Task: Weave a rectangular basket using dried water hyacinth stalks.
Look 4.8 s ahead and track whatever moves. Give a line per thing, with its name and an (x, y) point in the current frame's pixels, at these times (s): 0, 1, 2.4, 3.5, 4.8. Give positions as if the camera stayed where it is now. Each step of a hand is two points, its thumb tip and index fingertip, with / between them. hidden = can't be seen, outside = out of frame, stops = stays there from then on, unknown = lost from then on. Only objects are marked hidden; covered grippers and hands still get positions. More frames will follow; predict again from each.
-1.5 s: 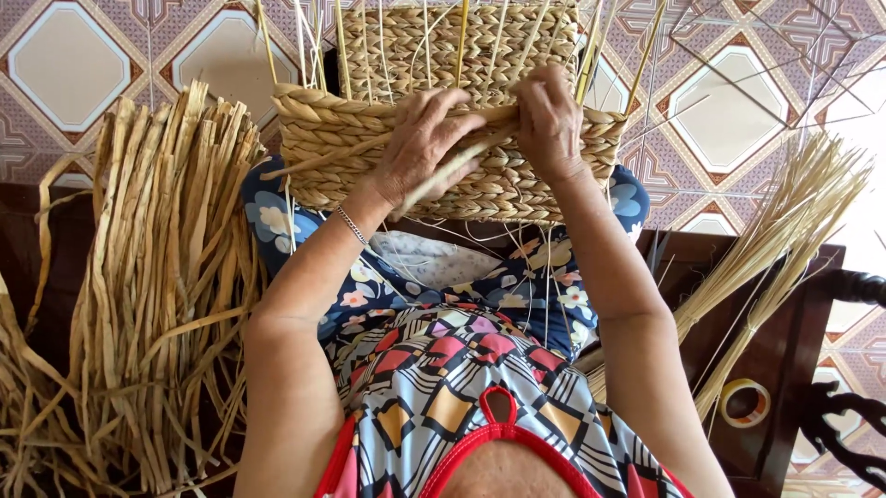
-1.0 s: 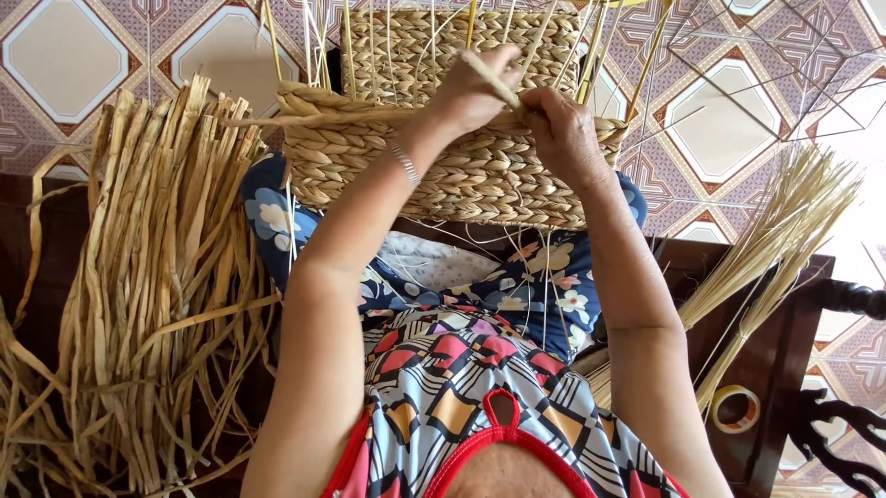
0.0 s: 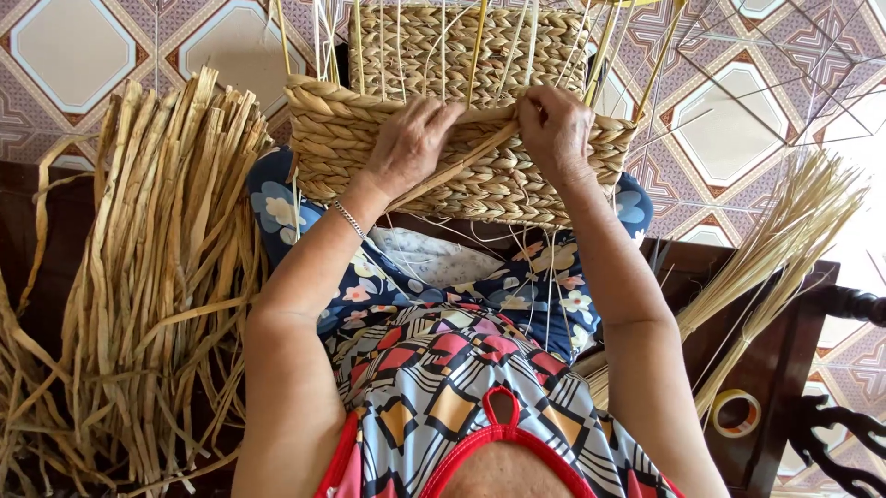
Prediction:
dried water hyacinth stalk: (478, 116) (506, 120) (488, 116) (420, 149) (420, 164)
left hand: (444, 127)/(457, 109) (506, 95)/(502, 98) (479, 89)/(483, 90) (369, 68)/(366, 53) (242, 99)/(246, 95)
right hand: (526, 97)/(526, 98) (531, 100)/(533, 97) (513, 83)/(519, 64) (478, 93)/(486, 79) (509, 99)/(510, 79)

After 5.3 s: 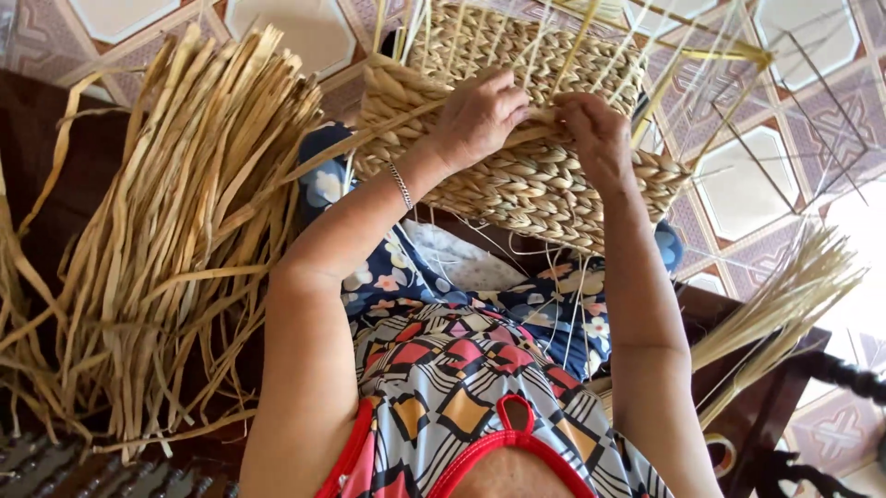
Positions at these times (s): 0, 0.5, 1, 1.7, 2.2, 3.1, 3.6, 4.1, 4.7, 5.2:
rectangular woven basket on wire frame: (515, 131) (523, 133) (530, 129) (534, 132) stops
dried water hyacinth stalk: (529, 134) (502, 142) (467, 29) (421, 63) (479, 120) (403, 109) (499, 122) (487, 137) (479, 140) (456, 29)
dried water hyacinth stalk: (374, 131) (386, 129) (366, 148) (362, 200) (435, 188) (447, 50) (447, 53) (366, 25) (349, 84) (349, 75)
left hand: (533, 114)/(521, 111) (463, 154)/(463, 140) (522, 78)/(511, 81) (502, 121)/(518, 136) (453, 122)/(456, 119) (509, 125)/(515, 122) (503, 74)/(504, 76) (506, 117)/(499, 65) (474, 151)/(466, 108) (474, 79)/(486, 55)
right hand: (573, 106)/(561, 97) (556, 107)/(558, 95) (542, 113)/(533, 111) (543, 108)/(538, 104) (531, 99)/(535, 108) (541, 110)/(540, 111) (534, 106)/(537, 113) (517, 117)/(516, 118) (521, 88)/(546, 62) (515, 103)/(506, 100)

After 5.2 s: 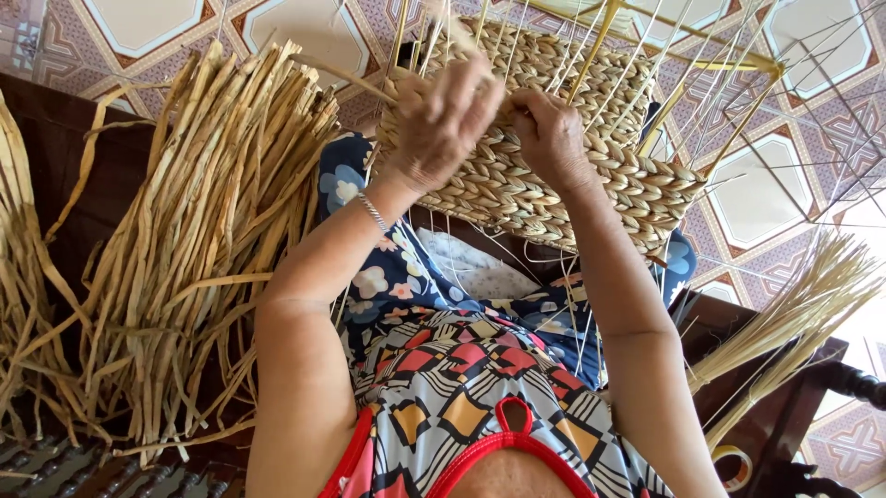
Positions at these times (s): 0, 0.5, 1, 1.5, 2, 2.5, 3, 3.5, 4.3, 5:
rectangular woven basket on wire frame: (537, 136) (545, 133) (541, 136) (553, 137) (547, 144) (550, 138) (549, 137) (550, 138) (540, 139) (511, 144)
dried water hyacinth stalk: (457, 35) (512, 48) (473, 104) (467, 112) hidden hidden hidden hidden hidden hidden
dried water hyacinth stalk: (353, 80) (359, 95) (353, 100) (461, 137) (414, 34) (402, 25) (219, 52) (305, 104) (305, 114) (247, 235)
left hand: (475, 83)/(486, 59) (501, 89)/(495, 90) (454, 92)/(456, 63) (444, 145)/(434, 139) (486, 99)/(486, 99) (453, 80)/(471, 97) (433, 93)/(432, 89) (457, 134)/(449, 115) (474, 97)/(472, 103) (376, 194)/(365, 188)
right hand: (516, 106)/(507, 103) (528, 101)/(531, 95) (498, 112)/(501, 111) (510, 85)/(513, 82) (516, 102)/(512, 105) (509, 93)/(505, 88) (505, 95)/(500, 101) (512, 81)/(537, 50) (502, 95)/(502, 87) (483, 88)/(481, 102)

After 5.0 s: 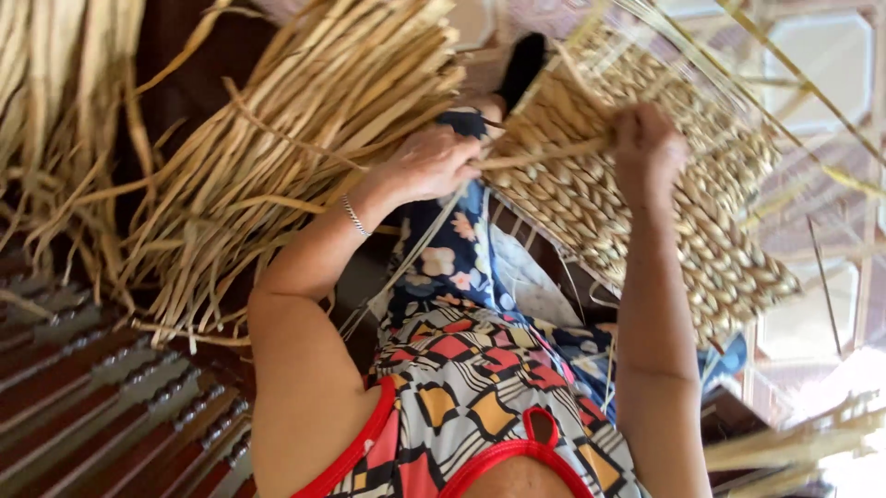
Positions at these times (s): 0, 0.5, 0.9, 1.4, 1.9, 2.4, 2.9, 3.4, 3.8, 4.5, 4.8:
rectangular woven basket on wire frame: (630, 173) (624, 175) (635, 171) (664, 178) (676, 179) (679, 178) (676, 184) (679, 186) (686, 188) (683, 186) (679, 185)
dried water hyacinth stalk: (346, 160) (409, 169) (427, 168) (357, 139) (373, 145) (375, 152) (626, 6) (647, 35) hidden hidden hidden
dried water hyacinth stalk: hidden (328, 52) (336, 48) (442, 22) outside (481, 6) (482, 31) (449, 97) (397, 127) (394, 134) outside
left hand: (481, 170)/(471, 160) outside outside (606, 83)/(609, 75) (633, 120)/(620, 109) (539, 157)/(550, 143) (633, 88)/(635, 80) (615, 51)/(610, 73) (638, 64)/(651, 7) (548, 144)/(540, 123) (617, 48)/(622, 43)
right hand: (628, 109)/(619, 122) (628, 118)/(626, 127) (635, 117)/(627, 121) (641, 123)/(650, 120) (640, 129)/(647, 131) (656, 86)/(650, 86) (645, 110)/(638, 104) (647, 109)/(644, 101) (629, 105)/(623, 109) (633, 91)/(622, 92) (624, 105)/(620, 101)

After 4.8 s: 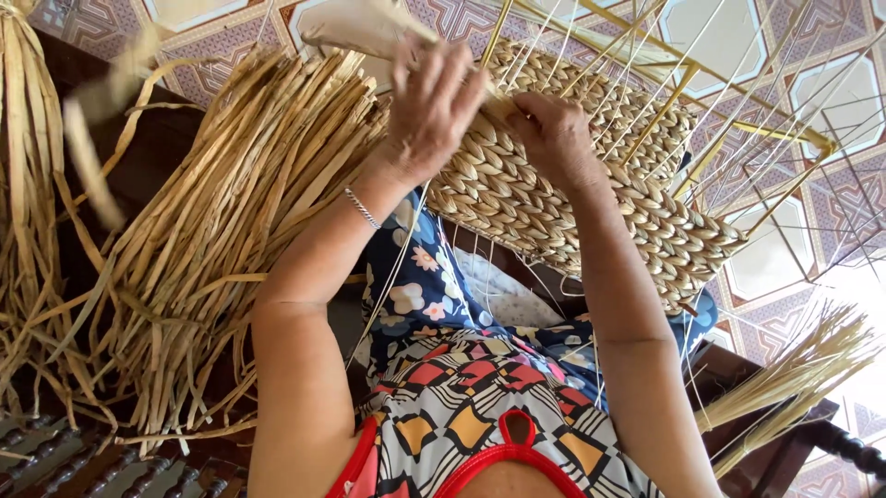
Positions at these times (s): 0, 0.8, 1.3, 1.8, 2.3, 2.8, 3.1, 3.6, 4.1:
rectangular woven basket on wire frame: (584, 169) (587, 171) (578, 179) (580, 176) (579, 177) (573, 178) (574, 183) stops
dried water hyacinth stalk: (374, 21) (485, 63) (478, 50) (436, 51) (430, 48) (442, 62) (397, 25) (460, 120) (468, 112)
left hand: (478, 66)/(479, 62) (476, 70)/(486, 86) (438, 50)/(436, 46) (462, 92)/(477, 100) (464, 127)/(451, 119) (438, 28)/(418, 26) (483, 69)/(477, 69) (480, 94)/(484, 88) (488, 62)/(480, 72)
right hand: (514, 109)/(510, 107) (524, 98)/(524, 91) (520, 99)/(519, 93) (513, 92)/(509, 101) (511, 87)/(539, 70) (485, 137)/(478, 108) (497, 100)/(510, 97) (503, 84)/(506, 83) (505, 89)/(504, 75)

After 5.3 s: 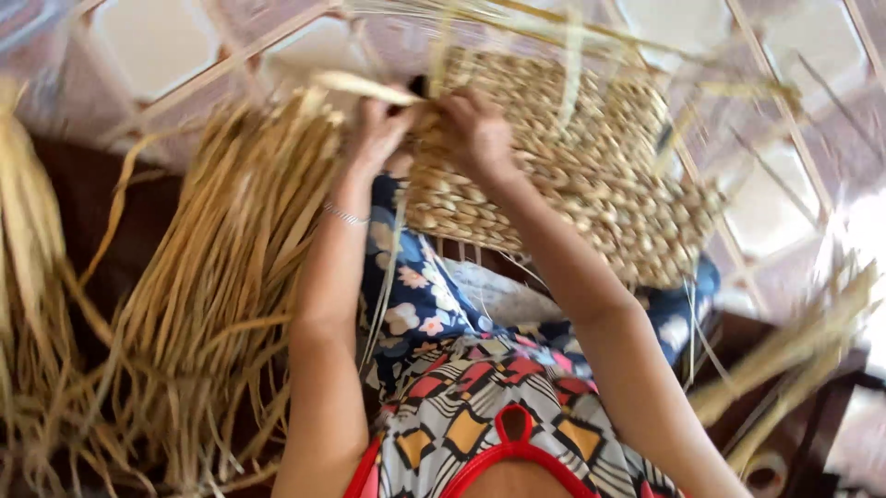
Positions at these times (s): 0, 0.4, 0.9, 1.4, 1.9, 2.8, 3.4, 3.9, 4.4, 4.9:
rectangular woven basket on wire frame: (554, 166) (551, 155) (508, 149) (498, 157) (505, 159) (494, 160) (503, 161) (531, 155) (512, 151) (512, 151)
small bundle of thin pale strips: (782, 401) (782, 401) (782, 401) (787, 328) (807, 322) (801, 316) (853, 304) hidden hidden hidden
single thin pale strip: hidden hidden hidden hidden hidden (795, 325) (713, 255) (482, 105) (377, 112) (349, 135)
left hand: (420, 104)/(417, 105) (376, 111)/(367, 113) (350, 107)/(351, 107) (338, 111)/(343, 111) (346, 117)/(351, 116) (332, 120)/(340, 119) (345, 118)/(345, 111) (408, 118)/(392, 113) (339, 86)/(341, 89) (283, 104)/(300, 106)
right hand: (437, 120)/(439, 97) (403, 151)/(408, 107) (732, 249)/(740, 220) (756, 373)/(764, 371) (743, 347)/(761, 349) (763, 350)/(762, 350) (764, 203)/(762, 207) (486, 132)/(489, 139) (451, 154)/(439, 145) (427, 164)/(417, 163)

